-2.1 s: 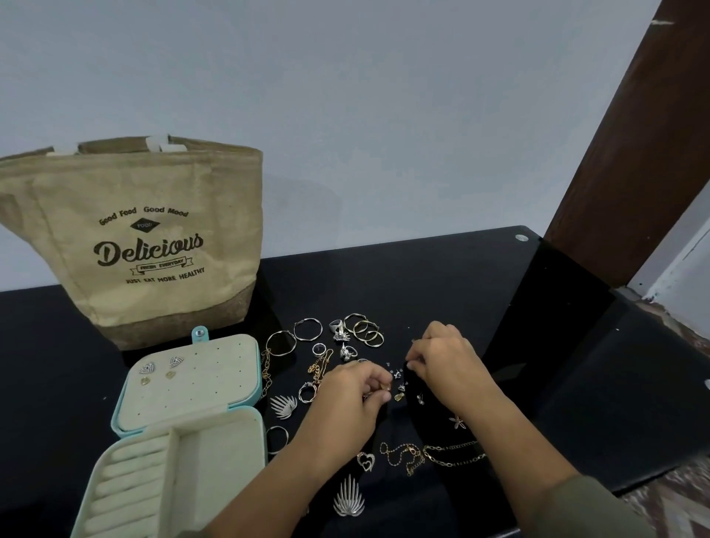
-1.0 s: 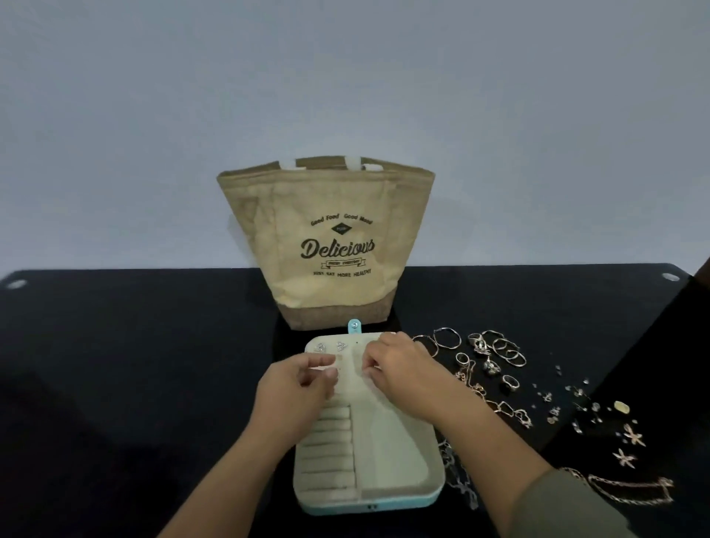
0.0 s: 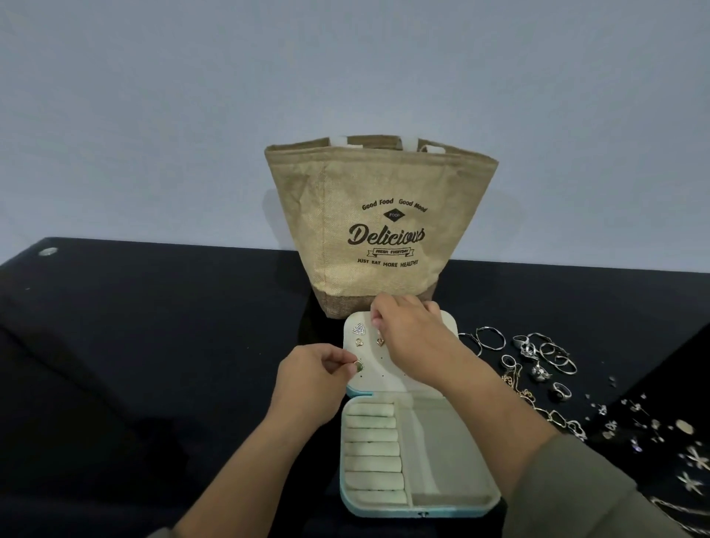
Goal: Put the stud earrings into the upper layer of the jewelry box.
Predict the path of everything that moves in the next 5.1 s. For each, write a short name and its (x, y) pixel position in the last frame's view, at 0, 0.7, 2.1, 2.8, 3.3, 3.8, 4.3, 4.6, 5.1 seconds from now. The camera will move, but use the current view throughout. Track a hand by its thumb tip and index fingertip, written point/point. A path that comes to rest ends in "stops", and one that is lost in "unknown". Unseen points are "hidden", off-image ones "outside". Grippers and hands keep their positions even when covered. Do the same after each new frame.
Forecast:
cream perforated earring panel: (388, 361) (389, 359) (394, 411) (394, 403) (380, 405) (384, 399) (384, 379) (394, 358) (393, 366)
green gem stud earring: (358, 366) (360, 362) hidden hidden hidden hidden (365, 387) (362, 365) (362, 365)
left hand: (352, 363)/(357, 358) (356, 357)/(340, 332) (343, 406)/(344, 401) (352, 400)/(348, 393) (352, 398)/(354, 394) (354, 400)/(354, 396) (352, 384)/(360, 382) (349, 359)/(359, 347) (383, 355)/(384, 339)
right hand: (378, 313)/(375, 320) (386, 318)/(380, 322) (365, 382)/(360, 395) (361, 388)/(362, 389) (376, 444)/(365, 393) (374, 412)/(359, 393) (378, 376)/(370, 368) (380, 328)/(376, 295) (392, 353)/(384, 329)

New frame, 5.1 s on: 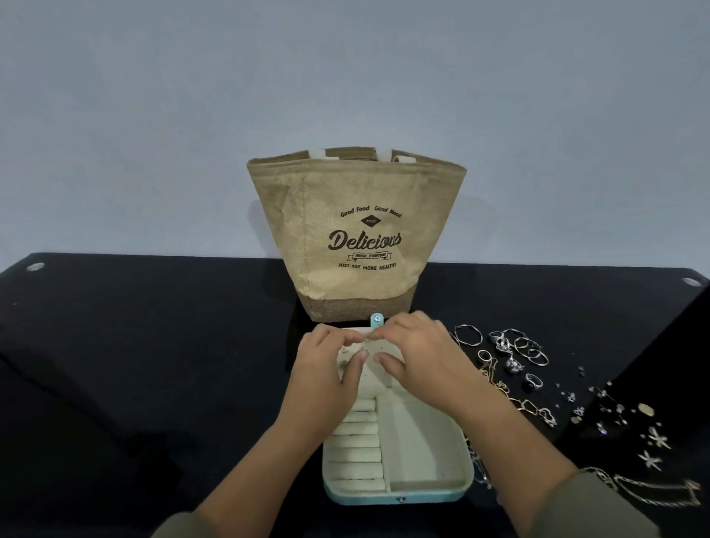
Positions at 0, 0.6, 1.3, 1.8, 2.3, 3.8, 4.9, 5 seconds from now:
green gem stud earring: (646, 409) (646, 409) (653, 395) (658, 384) (643, 381) (354, 358) (360, 357) (360, 358)
left hand: (364, 353)/(365, 338) (561, 402)/(568, 392) (670, 402)/(675, 393) (647, 375)/(664, 383) (644, 379)/(655, 384) (350, 347)/(354, 357) (367, 355)/(338, 328) (361, 358)/(341, 338)
right hand: (373, 351)/(365, 329) (567, 412)/(554, 402) (708, 428)/(681, 421) (679, 419)/(666, 411) (659, 405)/(653, 408) (380, 335)/(379, 340) (374, 317)/(367, 322) (373, 313)/(367, 318)

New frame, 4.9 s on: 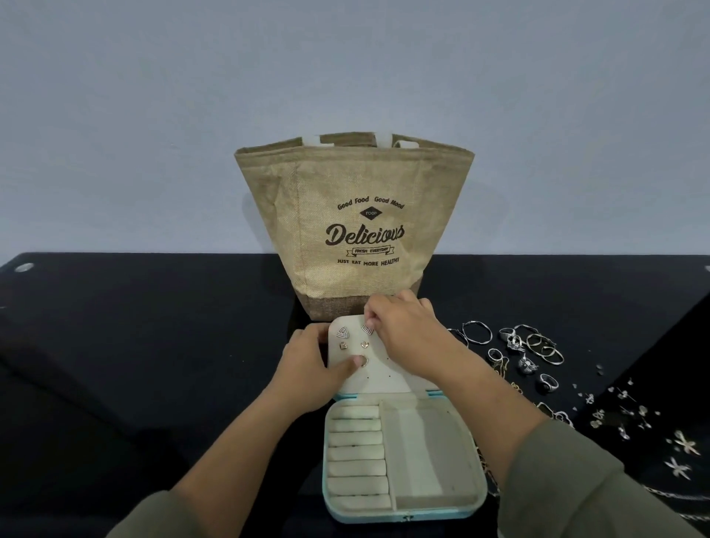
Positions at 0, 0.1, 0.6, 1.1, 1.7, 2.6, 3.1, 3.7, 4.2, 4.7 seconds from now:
cream perforated earring panel: (380, 361) (381, 359) (388, 361) (401, 413) (392, 417) (391, 415) (382, 410) (386, 408) (385, 404) (381, 366)
left hand: (368, 357)/(338, 328) (362, 361)/(341, 339) (367, 372)/(351, 358) (348, 422)/(338, 408) (349, 415)/(337, 405) (346, 413)/(338, 405) (356, 403)/(361, 394) (359, 405)/(365, 394) (359, 407)/(371, 392) (349, 380)/(343, 342)
right hand: (375, 317)/(368, 322) (374, 313)/(368, 318) (374, 307)/(371, 319) (378, 359)/(378, 369) (371, 386)/(366, 399) (373, 390)/(365, 400) (393, 382)/(369, 403) (383, 426)/(372, 396) (378, 408)/(369, 391) (372, 347)/(373, 316)

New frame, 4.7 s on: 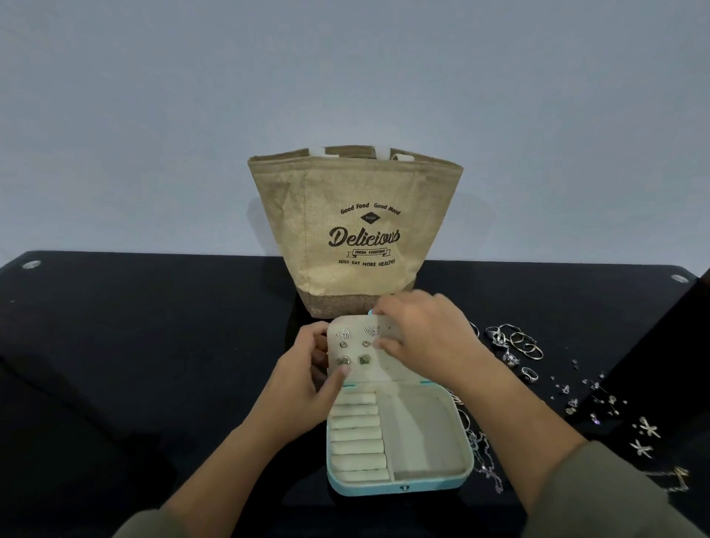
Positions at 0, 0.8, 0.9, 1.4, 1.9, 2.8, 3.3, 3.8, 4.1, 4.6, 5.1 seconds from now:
cream perforated earring panel: (379, 354) (393, 347) (393, 347) (393, 347) (393, 347) (393, 347) (393, 347) (365, 361) (365, 361) (372, 355) (374, 363)
small silver stud earring: hidden hidden hidden hidden (572, 387) hidden hidden (338, 370) (344, 370) stops
left hand: (350, 367)/(345, 332) (378, 355)/(382, 334) (400, 361)/(407, 343) (555, 384)/(566, 368) (575, 380)/(575, 371) (546, 367)/(544, 371) (406, 355)/(411, 365) (330, 360)/(337, 368) (341, 360)/(342, 367) (341, 362)/(319, 341) (343, 373)/(336, 377)
right hand: (371, 337)/(372, 310) (386, 365)/(384, 361) (407, 370)/(404, 366) (569, 392)/(558, 384) (617, 397)/(601, 387) (559, 365)/(555, 369) (417, 347)/(417, 347) (357, 330)/(354, 337) (357, 324)/(353, 330) (357, 307)/(354, 316) (353, 304)/(352, 309)

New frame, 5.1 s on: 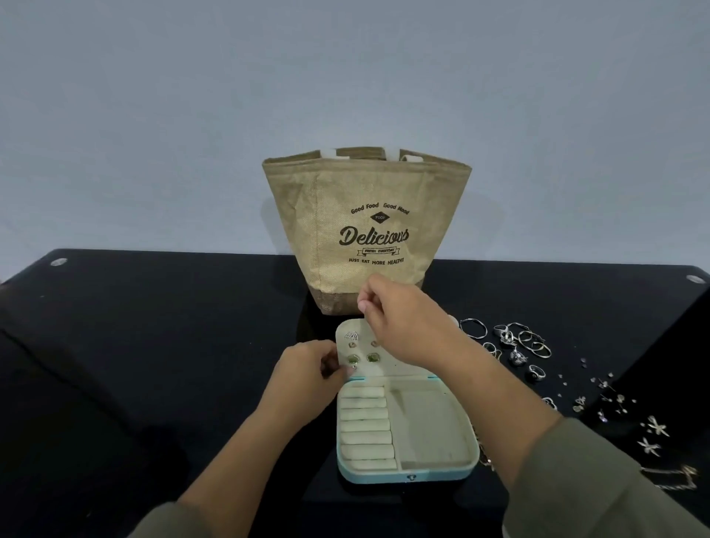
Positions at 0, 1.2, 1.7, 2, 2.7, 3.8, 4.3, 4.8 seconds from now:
cream perforated earring panel: (383, 357) (387, 385) (385, 391) (386, 392) (389, 391) (390, 387) (392, 388) (393, 345)
left hand: (352, 367)/(346, 371) (351, 383)/(337, 382) (346, 382)/(337, 381) (345, 381)/(336, 382) (347, 383)/(337, 384) (353, 382)/(350, 377) (354, 385)/(355, 377) (341, 355)/(348, 358)
right hand: (362, 300)/(362, 305) (353, 360)/(352, 367) (351, 366)/(352, 372) (351, 370)/(350, 374) (355, 370)/(351, 375) (368, 363)/(351, 379) (369, 363)/(352, 378) (386, 319)/(377, 316)

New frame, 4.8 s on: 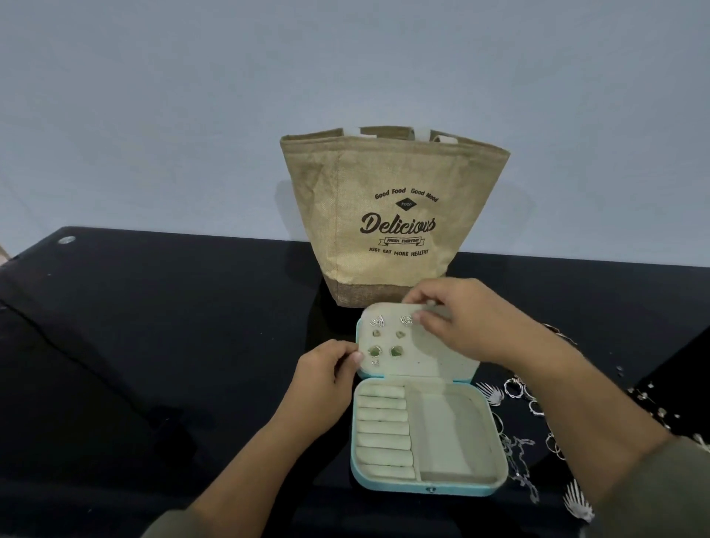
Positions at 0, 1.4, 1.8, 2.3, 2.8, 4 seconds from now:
small silver stud earring: hidden hidden (624, 413) (615, 394) hidden hidden
left hand: (359, 351)/(366, 355) (611, 400)/(630, 388) (626, 404)/(629, 393) (617, 387)/(614, 387) (606, 387)/(608, 389) (428, 346)/(432, 354)
right hand: (410, 316)/(401, 312) (670, 434)/(648, 417) (664, 448)/(659, 421) (630, 391)/(619, 385) (613, 401)/(606, 398) (438, 350)/(438, 349)

